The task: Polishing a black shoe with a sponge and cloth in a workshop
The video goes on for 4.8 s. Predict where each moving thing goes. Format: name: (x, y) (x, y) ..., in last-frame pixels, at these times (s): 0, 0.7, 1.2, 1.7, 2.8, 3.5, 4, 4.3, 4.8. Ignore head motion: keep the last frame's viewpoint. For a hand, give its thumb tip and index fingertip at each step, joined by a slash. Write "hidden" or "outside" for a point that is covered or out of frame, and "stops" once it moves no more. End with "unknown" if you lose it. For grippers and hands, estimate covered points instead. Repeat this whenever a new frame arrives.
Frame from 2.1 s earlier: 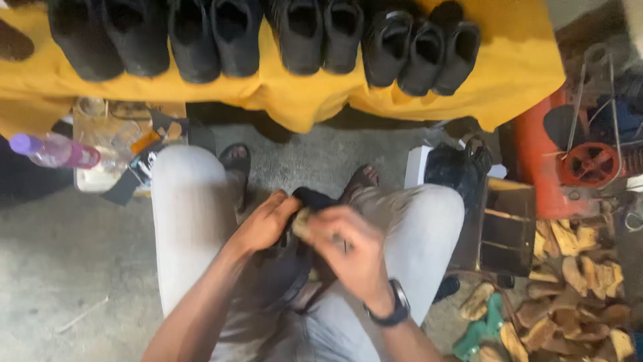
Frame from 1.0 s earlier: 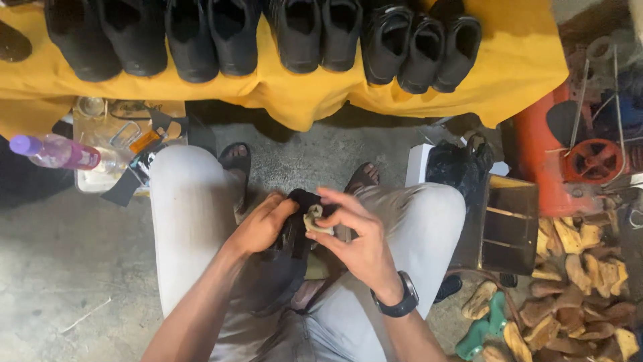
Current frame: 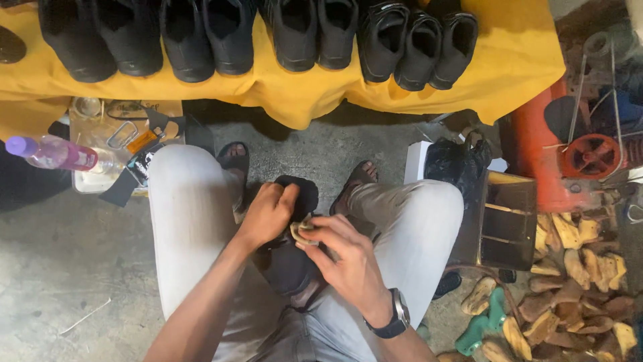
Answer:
black shoe with velcro strap: (287, 241) (292, 235) (297, 222) (320, 188) (316, 180) (317, 175) (318, 184) (324, 199) (305, 168)
small beige polishing sponge: (302, 233) (310, 238) (320, 253) (379, 174) (351, 151) (354, 167) (356, 166) (355, 168) (330, 180)
left hand: (292, 192)/(283, 208) (290, 187)/(278, 212) (289, 175)/(271, 208) (299, 194)/(300, 195) (281, 174)/(299, 184) (292, 192)/(309, 186) (311, 220)/(313, 196) (315, 234)/(313, 217) (272, 174)/(303, 173)
right hand: (299, 243)/(301, 235) (313, 251)/(309, 249) (319, 262)/(311, 246) (371, 176)/(380, 179) (352, 154)/(354, 137) (353, 172)/(355, 162) (357, 175)/(357, 166) (355, 172)/(354, 167) (327, 186)/(328, 174)

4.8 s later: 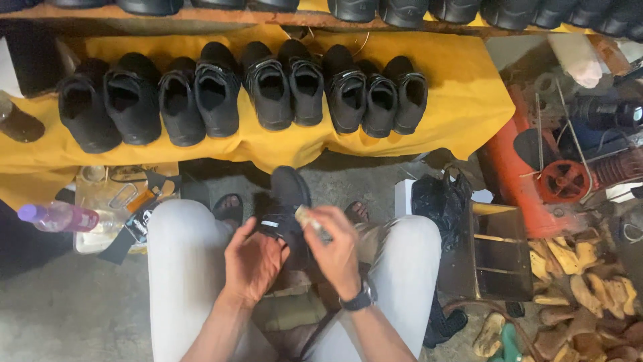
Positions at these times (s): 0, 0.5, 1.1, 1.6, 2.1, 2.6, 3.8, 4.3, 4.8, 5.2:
black shoe with velcro strap: (285, 211) (270, 198) (245, 200) (249, 199) (267, 199) (255, 205) (256, 209) (272, 210) (283, 207) (263, 211)
small beige polishing sponge: (308, 220) (291, 243) (320, 236) (297, 241) (311, 245) (321, 251) (308, 255) (305, 250) (312, 245) (306, 261)
left hand: (256, 218)/(284, 215) (216, 205)/(257, 197) (215, 216)/(246, 189) (216, 215)/(263, 184) (237, 219)/(294, 223) (225, 217)/(250, 205) (228, 221)/(251, 200) (252, 230)/(278, 209) (244, 237)/(282, 224) (206, 232)/(244, 235)
right hand: (306, 226)/(306, 214) (295, 248)/(292, 239) (322, 240)/(324, 236) (304, 248)/(303, 241) (315, 250)/(317, 245) (319, 256)/(327, 249) (309, 250)/(315, 250) (310, 249)/(316, 250) (312, 252)/(320, 247) (303, 268)/(313, 264)

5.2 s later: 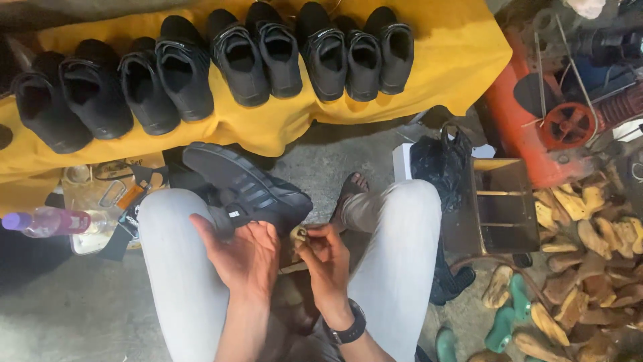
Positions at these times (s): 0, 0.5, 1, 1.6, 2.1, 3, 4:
black shoe with velcro strap: (249, 191) (285, 197) (283, 207) (276, 238) (282, 235) (232, 230) (249, 219)
small beige polishing sponge: (299, 236) (301, 253) (316, 238) (300, 242) (282, 253) (274, 244) (227, 244)
left hand: (192, 219)/(232, 218) (247, 243)/(280, 213) (314, 252)/(294, 258) (300, 286)/(297, 285) (312, 284)/(313, 258) (223, 280)/(244, 234) (260, 282)/(261, 263)
right hand: (298, 244)/(308, 239) (301, 241)/(308, 246) (326, 237)/(334, 235) (297, 251)/(296, 236) (281, 262)/(277, 247) (276, 250)/(272, 232) (238, 254)/(228, 237)

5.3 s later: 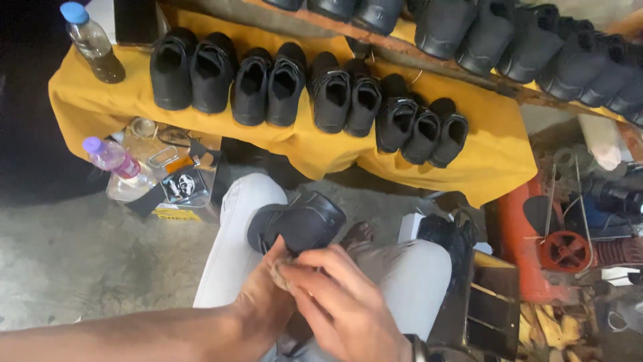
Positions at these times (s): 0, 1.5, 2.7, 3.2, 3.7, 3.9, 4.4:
black shoe with velcro strap: (297, 223) (275, 225) (322, 218) (295, 191) (296, 193) (324, 202) (321, 192)
small beige polishing sponge: (282, 273) (327, 266) (376, 221) (373, 224) (370, 224) (369, 228) (372, 233)
left hand: (273, 267)/(314, 254) (262, 276)/(262, 275) (293, 281)/(290, 258) (215, 210)/(277, 199) (264, 212)/(280, 192) (298, 207)/(290, 212) (309, 183)/(318, 187)
right hand: (290, 283)/(284, 273) (333, 273)/(333, 265) (379, 223)/(381, 216) (376, 225)/(379, 217) (373, 224)/(376, 216) (369, 229)/(372, 220) (368, 223)/(357, 228)

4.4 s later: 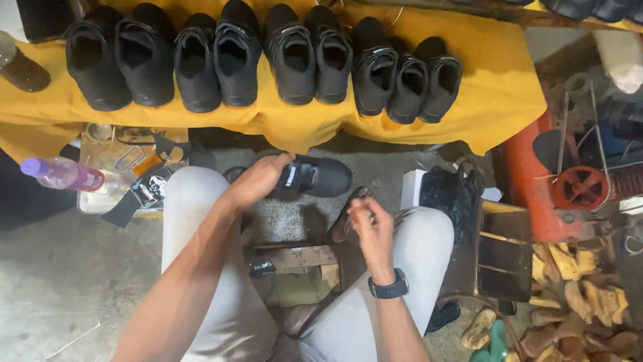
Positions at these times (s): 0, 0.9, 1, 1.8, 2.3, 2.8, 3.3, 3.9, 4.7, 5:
black shoe with velcro strap: (301, 177) (324, 189) (321, 192) (331, 187) (333, 188) (325, 183) (334, 179) (312, 217) (305, 229) (301, 229)
small beige polishing sponge: (363, 213) (338, 230) (352, 229) (347, 223) (347, 222) (341, 224) (343, 224) (346, 224) (331, 229) (325, 231)
left hand: (285, 170)/(298, 171) (313, 179)/(314, 187) (318, 186)/(310, 206) (324, 176)/(309, 197) (334, 185)/(318, 187) (310, 162)/(304, 177) (309, 155)/(334, 178) (326, 183)/(297, 211) (321, 200)/(293, 220) (320, 200)/(305, 218)
right hand: (357, 203)/(347, 210) (329, 207)/(323, 205) (347, 202)/(340, 198) (326, 205)/(324, 203) (325, 206)/(321, 208) (317, 209)/(313, 214) (322, 205)/(316, 209) (324, 214)/(319, 206) (305, 246)/(318, 218) (299, 245)/(317, 219)

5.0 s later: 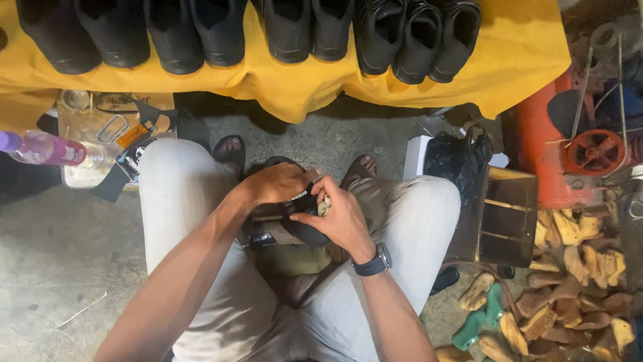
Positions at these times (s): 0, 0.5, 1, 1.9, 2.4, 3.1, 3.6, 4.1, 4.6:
black shoe with velcro strap: (297, 203) (290, 182) (283, 177) (295, 122) (312, 129) (301, 129) (293, 140) (268, 155) (265, 149)
small beige polishing sponge: (323, 205) (347, 197) (331, 201) (366, 172) (373, 168) (370, 173) (365, 181) (349, 197) (349, 177)
left hand: (317, 173)/(302, 191) (284, 160)/(283, 161) (298, 142)/(253, 164) (241, 102)/(235, 78) (253, 98)/(274, 101) (234, 82)/(257, 94) (235, 92)/(255, 102) (191, 97)/(230, 100) (174, 99)/(236, 99)
right hand: (296, 220)/(315, 193) (321, 188)/(328, 196) (298, 203)/(329, 211) (359, 151)/(350, 139) (375, 142)/(369, 126) (369, 155)/(371, 135) (363, 162)/(362, 145) (338, 179)/(324, 144) (320, 178)/(329, 161)

